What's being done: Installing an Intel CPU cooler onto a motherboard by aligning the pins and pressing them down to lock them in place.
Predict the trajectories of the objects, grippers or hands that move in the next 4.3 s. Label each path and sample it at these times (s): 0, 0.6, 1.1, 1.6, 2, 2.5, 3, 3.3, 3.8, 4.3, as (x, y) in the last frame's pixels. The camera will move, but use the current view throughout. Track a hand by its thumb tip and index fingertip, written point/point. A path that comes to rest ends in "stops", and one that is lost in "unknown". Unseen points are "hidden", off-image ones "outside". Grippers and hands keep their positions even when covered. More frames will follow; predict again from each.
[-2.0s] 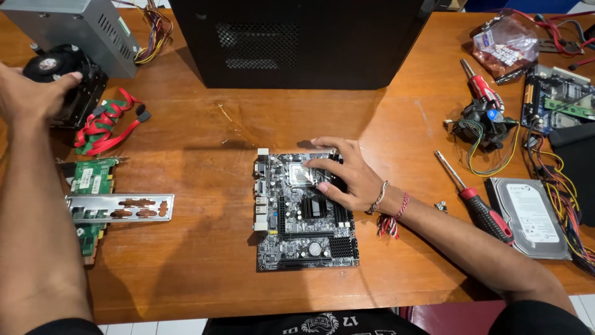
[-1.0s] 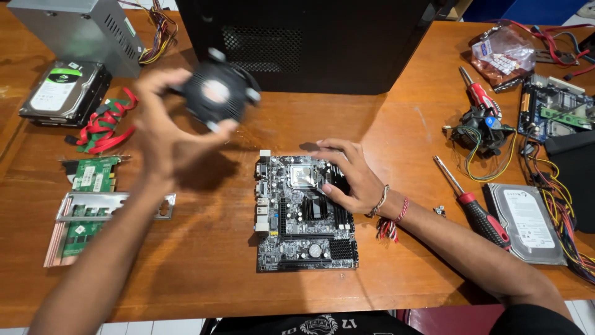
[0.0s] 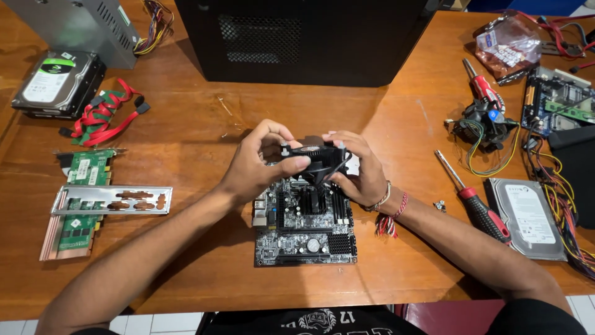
black Intel CPU cooler: (314, 161) (320, 138) (311, 135) (306, 136) (304, 137) (304, 139) (307, 136) (303, 123) (308, 121) (308, 139)
left hand: (307, 166)/(291, 139) (309, 164)/(299, 127) (301, 141)/(292, 128) (291, 127)/(290, 137) (291, 127)/(290, 142) (289, 123)/(292, 141) (289, 135)/(292, 135) (285, 133)/(287, 117) (293, 146)/(281, 108) (281, 137)/(279, 133)
right hand: (322, 175)/(333, 142) (331, 156)/(340, 132) (329, 153)/(333, 132) (329, 155)/(329, 141) (329, 155)/(330, 145) (329, 155)/(349, 134) (331, 159)/(337, 111) (329, 166)/(351, 96) (322, 151)/(347, 101) (340, 151)/(350, 140)

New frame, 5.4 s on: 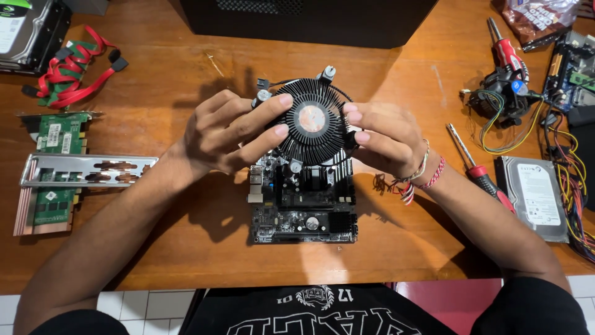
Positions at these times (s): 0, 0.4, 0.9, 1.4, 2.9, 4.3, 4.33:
black Intel CPU cooler: (311, 121) (313, 123) (323, 92) (321, 94) (317, 111) (308, 115) (307, 115)
left hand: (264, 129)/(289, 129) (274, 127)/(277, 114) (299, 127)/(278, 77) (295, 113)/(291, 84) (299, 124)/(276, 109) (291, 148)/(294, 70) (291, 148)/(294, 70)
right hand: (342, 148)/(355, 135) (342, 146)/(357, 120) (330, 139)/(389, 62) (327, 147)/(371, 49) (323, 153)/(339, 76) (323, 164)/(333, 71) (323, 163)/(334, 71)

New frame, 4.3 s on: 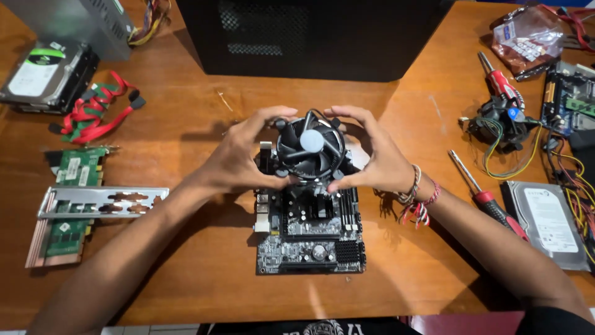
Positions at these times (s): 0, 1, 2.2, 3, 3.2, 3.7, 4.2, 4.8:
black Intel CPU cooler: (311, 148) (292, 122) (305, 164) stops
left hand: (295, 179)/(297, 108) (266, 136)/(282, 104) (292, 191)/(298, 138) (309, 191)/(317, 132) (309, 191)/(316, 132) (307, 193)/(316, 139) (309, 194)/(316, 145) (310, 198)/(315, 127)
right hand: (327, 194)/(334, 107) (347, 132)/(331, 133) (338, 158)/(334, 148) (328, 188)/(317, 128) (329, 189)/(317, 132) (333, 166)/(333, 140) (336, 152)/(342, 149) (340, 153)/(341, 145)

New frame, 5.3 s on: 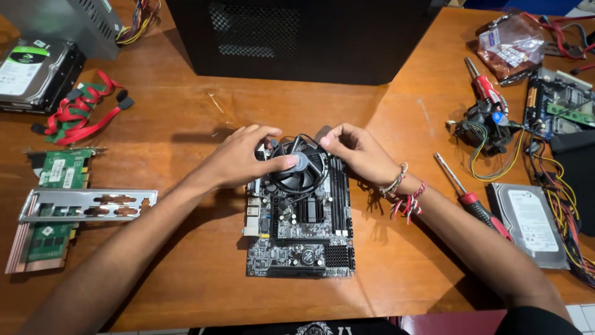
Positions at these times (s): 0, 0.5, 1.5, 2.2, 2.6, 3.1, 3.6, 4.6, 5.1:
left hand: (296, 162)/(280, 134) (297, 166)/(281, 138) (297, 203)/(307, 146) (295, 205)/(305, 149) (296, 205)/(302, 155) (295, 202)/(303, 155) (287, 195)/(300, 151) (293, 191)/(302, 150) (290, 184)/(295, 150)
right hand: (323, 143)/(323, 143) (316, 152)/(320, 148) (318, 152)/(319, 145) (328, 159)/(325, 154) (329, 160)/(332, 154) (328, 157)/(330, 152) stops

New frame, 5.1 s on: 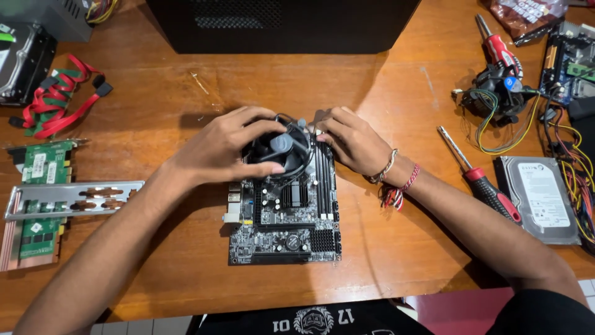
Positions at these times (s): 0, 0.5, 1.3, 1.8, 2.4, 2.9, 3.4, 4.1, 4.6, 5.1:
left hand: (278, 168)/(282, 131) (272, 186)/(283, 137) (266, 184)/(276, 140) (271, 190)/(282, 140) (273, 189)/(290, 132) (268, 188)/(299, 133) (271, 189)/(303, 140) (268, 186)/(300, 130) (267, 191)/(298, 128) (269, 190)/(307, 144)
right hand: (317, 135)/(317, 133) (315, 136)/(318, 132) (315, 139)/(319, 136) (316, 140)/(319, 137) (316, 140)/(320, 136) (319, 141)/(323, 134) (320, 139)/(329, 137) (319, 139)/(327, 135) (320, 139)/(323, 133) (321, 139)/(329, 136)

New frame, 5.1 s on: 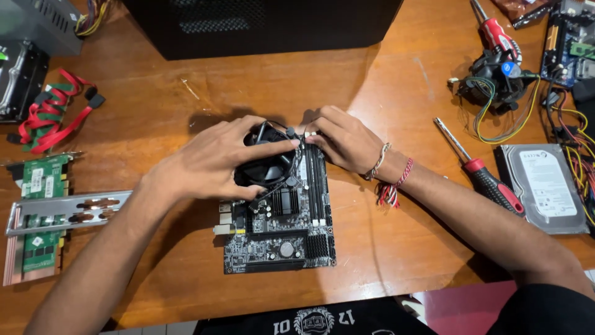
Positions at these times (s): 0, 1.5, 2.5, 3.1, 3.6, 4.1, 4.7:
black Intel CPU cooler: (266, 158) (265, 158) (263, 134) (270, 136) (269, 150) (260, 149) (265, 156)
left hand: (261, 192)/(295, 145) (268, 193)/(295, 151) (281, 165)/(259, 114) (296, 157)/(255, 115) (263, 208)/(272, 107) (261, 187)/(262, 120) (261, 193)/(270, 128)
right hand: (310, 138)/(318, 134) (310, 137)/(314, 131) (306, 138)/(306, 127) (292, 174)/(297, 105) (291, 184)/(296, 114) (317, 185)/(292, 103) (304, 141)/(298, 129)

